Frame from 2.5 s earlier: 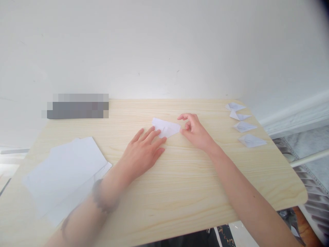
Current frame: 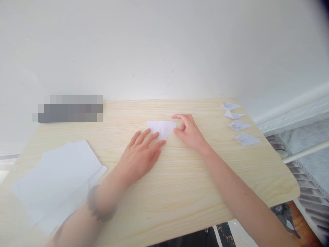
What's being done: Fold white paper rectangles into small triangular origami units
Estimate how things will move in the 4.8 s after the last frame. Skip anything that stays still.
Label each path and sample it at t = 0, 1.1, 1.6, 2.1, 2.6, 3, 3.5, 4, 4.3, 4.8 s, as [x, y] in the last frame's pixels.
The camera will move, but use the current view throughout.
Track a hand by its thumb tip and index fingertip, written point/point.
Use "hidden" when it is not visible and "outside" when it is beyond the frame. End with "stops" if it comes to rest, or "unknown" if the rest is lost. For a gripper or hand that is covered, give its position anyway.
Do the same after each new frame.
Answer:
partly folded white origami paper: [161, 130] [159, 132] [160, 136] [160, 136] [160, 137] stops
left hand: [159, 152]/[165, 143] [159, 152]/[165, 145] [156, 143]/[153, 128] [155, 143]/[153, 129] [155, 143]/[153, 128] [155, 144]/[154, 129] [155, 144]/[154, 131] [155, 144]/[154, 131] [155, 144]/[155, 136] [156, 145]/[156, 140]
right hand: [177, 129]/[172, 118] [168, 135]/[167, 123] [164, 141]/[165, 129] [164, 142]/[163, 128] [165, 143]/[161, 131] [171, 134]/[165, 126] [170, 133]/[164, 129] [167, 138]/[163, 134] [167, 137]/[161, 136] [171, 143]/[162, 139]

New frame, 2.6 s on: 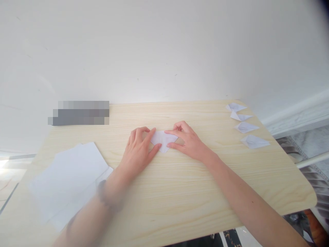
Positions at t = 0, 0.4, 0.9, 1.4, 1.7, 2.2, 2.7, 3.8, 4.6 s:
partly folded white origami paper: [163, 139] [164, 140] [163, 140] [162, 140] [163, 141] [163, 142] [163, 141] [163, 146] [164, 146]
left hand: [159, 145]/[157, 130] [159, 147]/[158, 132] [159, 146]/[158, 133] [159, 146]/[158, 133] [159, 146]/[159, 139] [160, 148]/[160, 142] [156, 143]/[153, 141] [162, 148]/[158, 144] [160, 147]/[161, 147]
right hand: [169, 145]/[165, 133] [175, 136]/[169, 128] [174, 136]/[168, 131] [171, 140]/[167, 136] [171, 139]/[165, 138] [174, 146]/[166, 141] [173, 141]/[172, 140] [173, 143]/[171, 132] [172, 143]/[184, 150]

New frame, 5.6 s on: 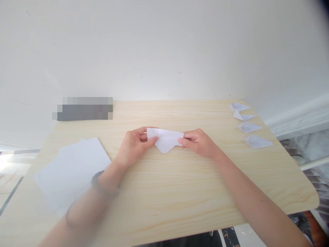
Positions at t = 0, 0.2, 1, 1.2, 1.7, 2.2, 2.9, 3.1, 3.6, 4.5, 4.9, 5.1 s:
partly folded white origami paper: [166, 139] [165, 140] [169, 143] [167, 143] [164, 144] [165, 144] [168, 146] [168, 148] [171, 146] [165, 136] stops
left hand: [160, 138]/[158, 131] [159, 138]/[159, 132] [155, 145]/[164, 140] [159, 144]/[164, 139] [158, 140]/[159, 143] [160, 143]/[159, 143] [159, 147]/[163, 148] [165, 147]/[163, 147] [157, 146]/[162, 146] [154, 138]/[158, 137] [156, 143]/[161, 139] [156, 141]/[160, 136]
right hand: [179, 140]/[184, 149] [183, 141]/[183, 149] [179, 139]/[185, 146] [176, 140]/[184, 147] [181, 144]/[177, 150] [178, 144]/[179, 150] [180, 146]/[177, 151] [174, 147]/[184, 151] [179, 144]/[182, 149] [183, 136]/[174, 135] [177, 140]/[173, 140] [177, 137]/[173, 139]

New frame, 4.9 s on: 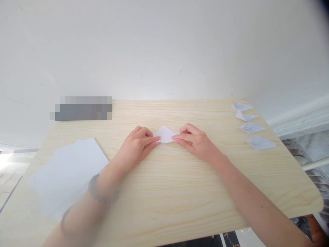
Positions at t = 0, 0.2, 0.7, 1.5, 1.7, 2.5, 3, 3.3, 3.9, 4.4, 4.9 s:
left hand: [157, 144]/[161, 140] [157, 141]/[160, 136] [157, 139]/[159, 137] [155, 138]/[155, 133] [156, 138]/[157, 138] [157, 139]/[157, 138] [156, 138]/[157, 139] [155, 139]/[166, 140] [151, 141]/[168, 143] [153, 143]/[162, 145] [155, 144]/[164, 147]
right hand: [179, 141]/[174, 141] [178, 137]/[174, 140] [179, 135]/[171, 133] [180, 135]/[173, 135] [181, 136]/[174, 140] [174, 140]/[174, 124] [186, 139]/[181, 124] [175, 138]/[175, 134] [174, 137]/[175, 133] [175, 136]/[179, 126] [181, 132]/[187, 120]

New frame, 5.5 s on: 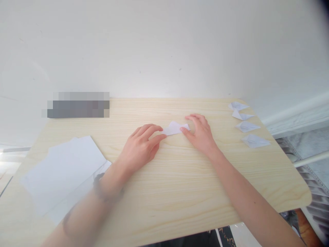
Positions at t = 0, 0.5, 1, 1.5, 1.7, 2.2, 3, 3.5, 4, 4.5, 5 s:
partly folded white origami paper: [174, 129] [166, 134] [165, 133] [164, 137] [164, 138] [178, 128] [164, 133] [161, 133] [162, 134] [162, 132] [161, 135]
left hand: [157, 142]/[166, 138] [160, 143]/[164, 139] [155, 139]/[162, 133] [160, 142]/[163, 140] [159, 142]/[162, 141] [148, 135]/[151, 134] [156, 134]/[157, 124] [159, 137]/[160, 130] [154, 135]/[157, 134] [153, 135]/[158, 132] [158, 141]/[161, 136]
right hand: [183, 129]/[185, 119] [176, 135]/[175, 127] [176, 134]/[169, 132] [169, 141]/[166, 142] [171, 140]/[166, 143] [187, 128]/[185, 129] [177, 137]/[171, 137] [177, 136]/[177, 133] [174, 139]/[173, 138] [175, 137]/[171, 137] [175, 137]/[172, 133]

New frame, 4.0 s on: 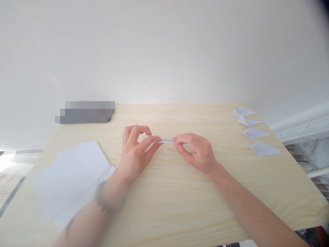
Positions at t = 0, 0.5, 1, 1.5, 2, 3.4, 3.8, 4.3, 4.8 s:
partly folded white origami paper: [166, 141] [166, 139] [164, 142] [165, 143] [168, 139] [165, 137] [164, 140] [159, 151] [154, 159]
left hand: [158, 142]/[160, 141] [157, 142]/[161, 139] [162, 148]/[165, 143] [165, 149]/[171, 142] [161, 148]/[170, 143] [153, 142]/[162, 133] [161, 145]/[164, 141] [167, 147]/[168, 150] [166, 148]/[165, 154]
right hand: [178, 146]/[176, 145] [179, 145]/[174, 144] [179, 144]/[176, 140] [178, 143]/[173, 138] [177, 143]/[172, 142] [180, 142]/[175, 141] [182, 140]/[178, 136] [177, 150]/[171, 149] [175, 155]/[171, 153]

